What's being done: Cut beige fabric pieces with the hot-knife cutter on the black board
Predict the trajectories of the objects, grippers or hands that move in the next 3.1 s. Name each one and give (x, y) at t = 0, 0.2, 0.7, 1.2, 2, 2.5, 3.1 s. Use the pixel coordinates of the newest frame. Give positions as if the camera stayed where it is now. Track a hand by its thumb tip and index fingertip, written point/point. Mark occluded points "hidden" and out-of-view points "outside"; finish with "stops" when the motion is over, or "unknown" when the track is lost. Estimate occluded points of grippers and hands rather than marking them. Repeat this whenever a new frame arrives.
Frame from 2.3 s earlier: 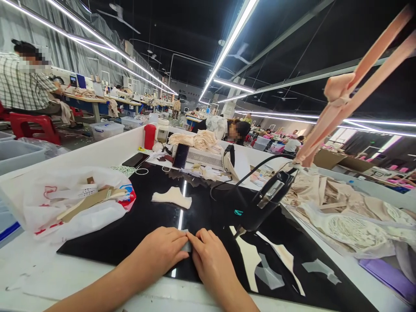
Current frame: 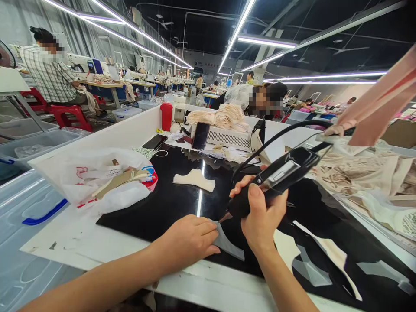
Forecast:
black hot-knife cutter: (273, 180) (274, 180) (277, 180) (273, 180) (265, 178) (264, 178) (311, 207)
right hand: (248, 182)/(262, 169) (248, 182)/(262, 169) (253, 180)/(267, 169) (249, 180)/(261, 173) (245, 180)/(255, 169) (241, 179)/(252, 171) (274, 206)/(286, 190)

